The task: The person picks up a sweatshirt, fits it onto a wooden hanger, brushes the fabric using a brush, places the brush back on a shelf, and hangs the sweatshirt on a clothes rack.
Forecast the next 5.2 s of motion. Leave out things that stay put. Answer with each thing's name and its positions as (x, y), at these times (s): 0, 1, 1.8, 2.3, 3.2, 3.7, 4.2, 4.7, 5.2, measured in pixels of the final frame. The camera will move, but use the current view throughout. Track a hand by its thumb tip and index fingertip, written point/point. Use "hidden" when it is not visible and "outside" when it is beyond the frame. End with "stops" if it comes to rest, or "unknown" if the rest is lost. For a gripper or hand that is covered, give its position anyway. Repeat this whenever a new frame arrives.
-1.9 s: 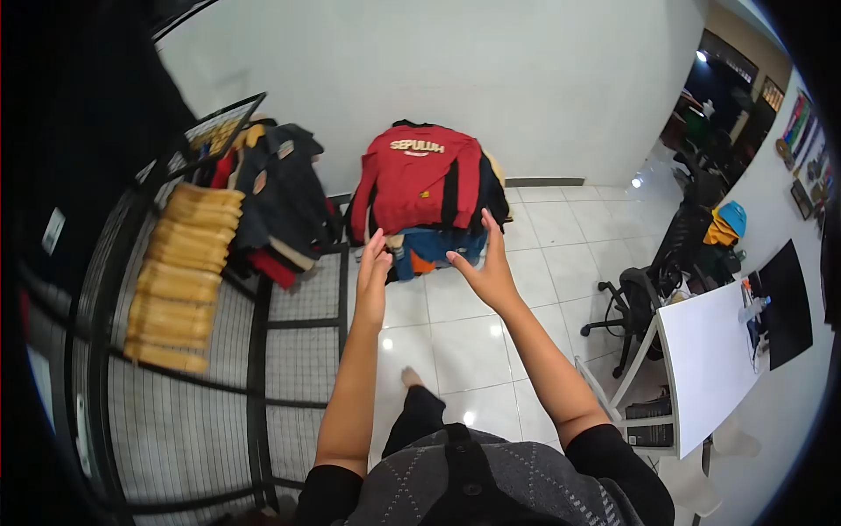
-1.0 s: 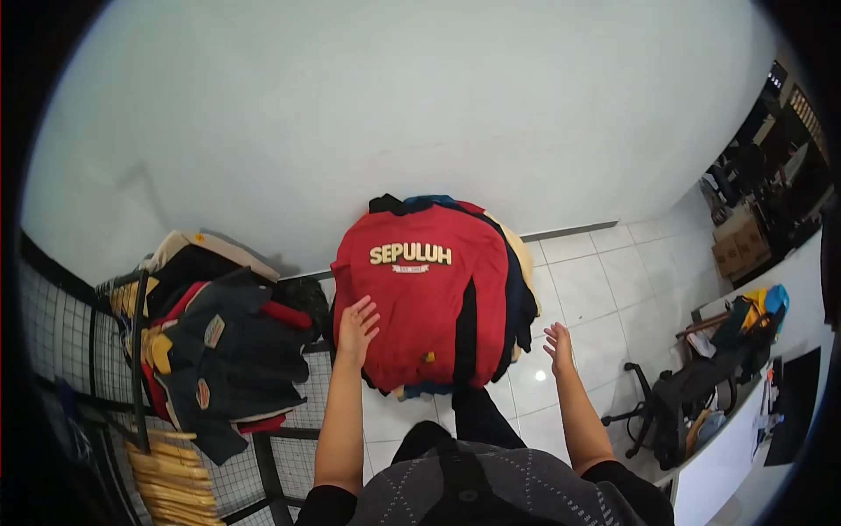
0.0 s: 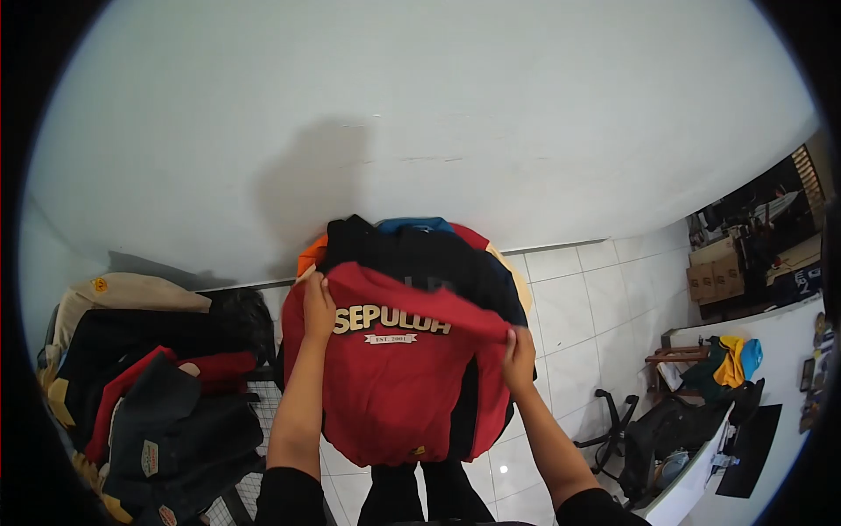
red SEPULUH sweatshirt: (401, 362) (403, 509) outside outside hidden outside outside hidden hidden
left hand: (326, 279)/(325, 278) outside unknown
right hand: (512, 331)/(510, 331) outside unknown

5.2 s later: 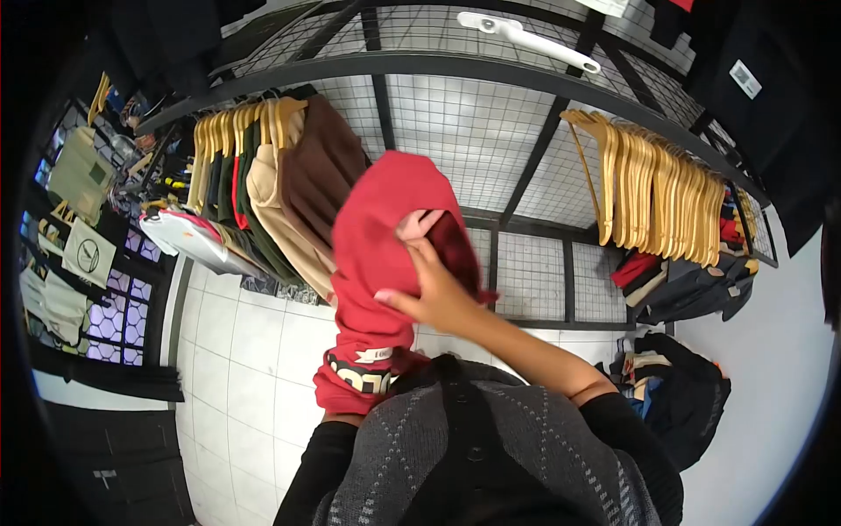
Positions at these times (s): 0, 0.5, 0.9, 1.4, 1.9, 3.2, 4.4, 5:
red SEPULUH sweatshirt: (381, 276) (406, 317) (387, 340) (378, 369) (384, 371) (346, 345) (384, 345) (382, 347)
wooden hanger: (605, 139) (605, 139) (605, 139) (606, 138) (584, 130) (370, 286) (335, 250) (336, 260)
left hand: (345, 217)/(387, 184) (407, 255)/(431, 253) (410, 208)/(442, 207) (332, 277)/(388, 246) (369, 256)/(422, 250) (337, 221)/(325, 218) (342, 269)/(341, 268) (361, 291)/(356, 288)
right hand: (385, 294)/(395, 250) (386, 359)/(363, 367) (435, 373)/(402, 361) (608, 198)/(624, 174) (591, 191)/(597, 182) (382, 350)/(380, 297) (498, 326)/(497, 310) (424, 321)/(427, 293)

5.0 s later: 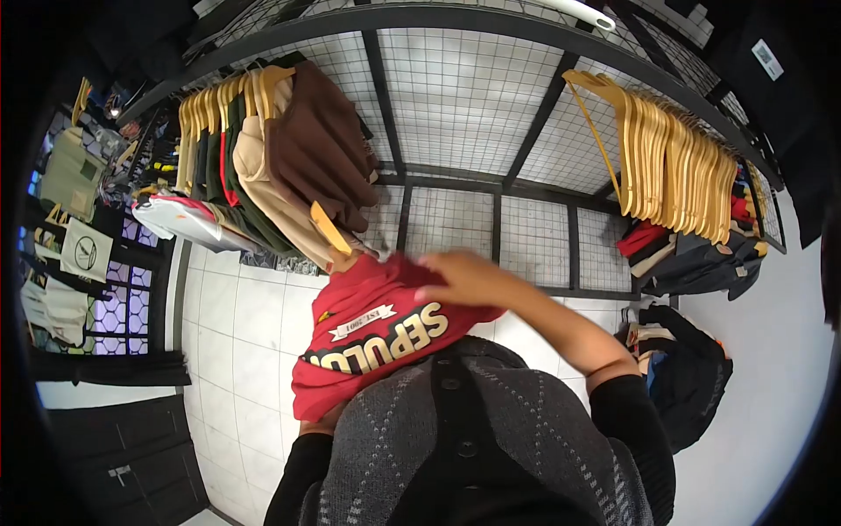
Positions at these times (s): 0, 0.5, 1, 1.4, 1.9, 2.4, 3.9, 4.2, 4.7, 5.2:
red SEPULUH sweatshirt: (381, 322) (380, 338) (360, 292) (363, 280) (387, 291) (406, 204) (285, 372) (330, 348) (428, 298) (436, 275)
wooden hanger: (331, 231) (350, 245) (365, 197) (335, 197) (347, 179) hidden (320, 355) (343, 315) (380, 215) (450, 188)
left hand: (358, 263)/(353, 259) (372, 316)/(376, 305) (359, 260)/(358, 235) (343, 242)/(355, 228) (370, 244)/(389, 221) (349, 275)/(355, 246) (485, 307)/(501, 281) (494, 320)/(509, 301) (463, 329)/(479, 304) (339, 211)/(319, 166)
right hand: (423, 297)/(426, 265) (410, 340)/(415, 304) (392, 305)/(408, 276) (384, 330)/(400, 307) (372, 188)/(385, 202) (608, 3)/outside (337, 363)/(346, 342) (353, 332)/(350, 321) (387, 246)/(390, 246) (451, 219)/(463, 230)

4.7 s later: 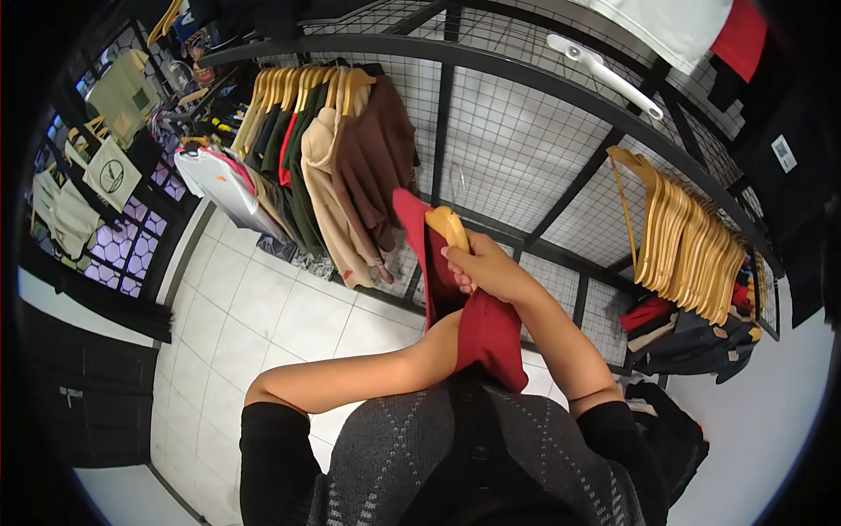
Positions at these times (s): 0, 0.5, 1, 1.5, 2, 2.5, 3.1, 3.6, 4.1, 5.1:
red SEPULUH sweatshirt: (467, 309) (481, 290) (476, 294) (516, 293) (506, 266) (511, 291) (483, 293) (491, 276) (494, 291) (516, 286)
wooden hanger: (447, 226) (508, 220) (516, 258) (526, 223) (562, 206) (510, 235) (483, 210) (453, 210) (506, 234) (534, 209)
left hand: (488, 345)/(507, 326) (413, 212)/(409, 168) (415, 224)/(405, 238) (434, 237)/(433, 238) (396, 200)/(391, 188) (485, 252)/(469, 237) (449, 240)/(431, 233) (420, 235)/(402, 224) (470, 255)/(453, 242) (502, 223)/(481, 215)
right hand: (446, 254)/(447, 256) (505, 245)/(512, 257) (518, 261)/(519, 270) (537, 225)/(535, 230) (579, 216)/(576, 217) (527, 247)/(529, 240) (572, 258)/(568, 244) (604, 266)/(611, 246) (577, 247)/(604, 192) (583, 110)/(587, 138)

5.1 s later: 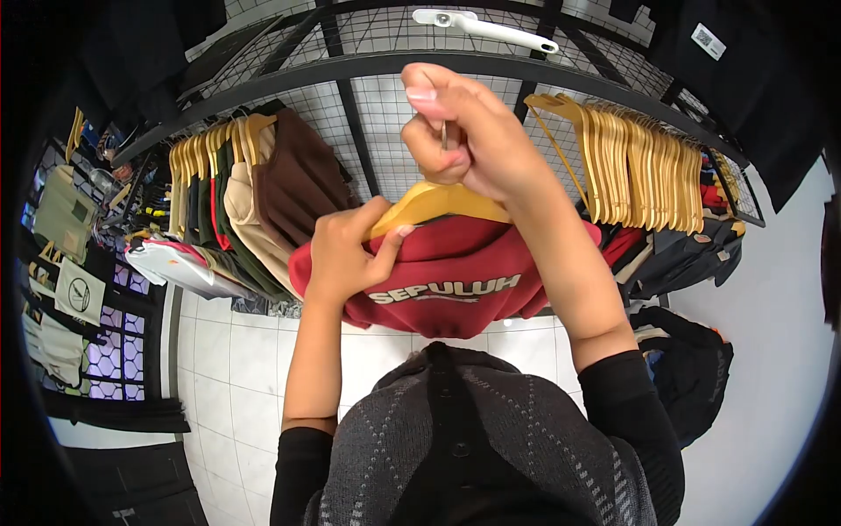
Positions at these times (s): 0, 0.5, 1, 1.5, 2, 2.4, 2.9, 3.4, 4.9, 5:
red SEPULUH sweatshirt: (444, 283) (414, 224) (397, 184) (415, 174) (420, 200) (393, 204) (389, 223) (382, 236) (371, 311) (372, 318)
wooden hanger: (438, 199) (405, 113) (409, 108) (415, 109) (406, 116) stops
white clothes brush: (484, 29) (484, 29) (471, 22) outside (427, 237) (392, 230) (352, 260) (319, 300) (362, 396) (364, 369)
left hand: (407, 226)/(384, 225) (375, 144)/(360, 147) (386, 124)/(376, 133) (362, 146)/(349, 120) (321, 200)/(317, 198) (292, 249)/(288, 252) (300, 335)/(299, 335) (288, 357)/(299, 364) (342, 506)/(347, 500) (332, 503)/(339, 504)
right hand: (416, 85)/(437, 112) (477, 40)/(487, 32) (513, 28)/(519, 12) (514, 36)/(519, 35) (448, 245)/(457, 235) (426, 234)/(433, 222) (374, 269)/(385, 250) (347, 315)/(357, 304) (395, 416)/(397, 411) (390, 402)/(395, 397)

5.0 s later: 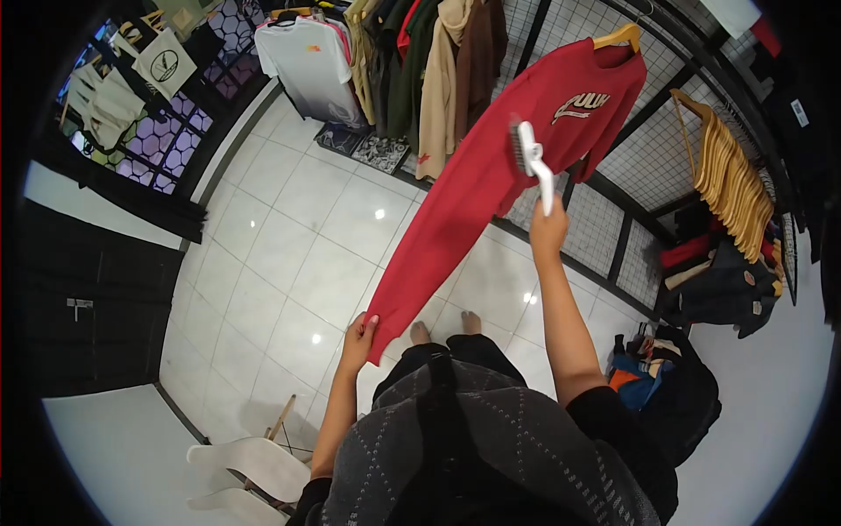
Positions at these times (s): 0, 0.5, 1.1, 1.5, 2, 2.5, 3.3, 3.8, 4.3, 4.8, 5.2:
red SEPULUH sweatshirt: (552, 131) (540, 127) (546, 125) (567, 110) (613, 76) (622, 82) (614, 101) (620, 96) (613, 89) stops
white clothes brush: (534, 160) (458, 233) (460, 193) (422, 267) (568, 92) (616, 113) (545, 182) (603, 113) (568, 193) (605, 86) (627, 95)
left hand: (378, 317)/(382, 323) (355, 315)/(365, 318) (346, 304)/(360, 320) (358, 298)/(365, 314) (561, 57)/(550, 34) (600, 84)/(591, 88) (600, 90)/(580, 82) (604, 94)/(587, 85) (595, 88)/(578, 77) (585, 78)/(577, 72) (582, 77)/(574, 70)
right hand: (537, 203)/(541, 203) (484, 268)/(490, 253) (473, 233)/(482, 224) (456, 287)/(452, 273) (559, 112)/(549, 118) (615, 133)/(600, 137) (546, 188)/(543, 190) (613, 143)/(606, 144) (563, 204)/(569, 203) (609, 110)/(606, 115) (617, 110)/(614, 114)

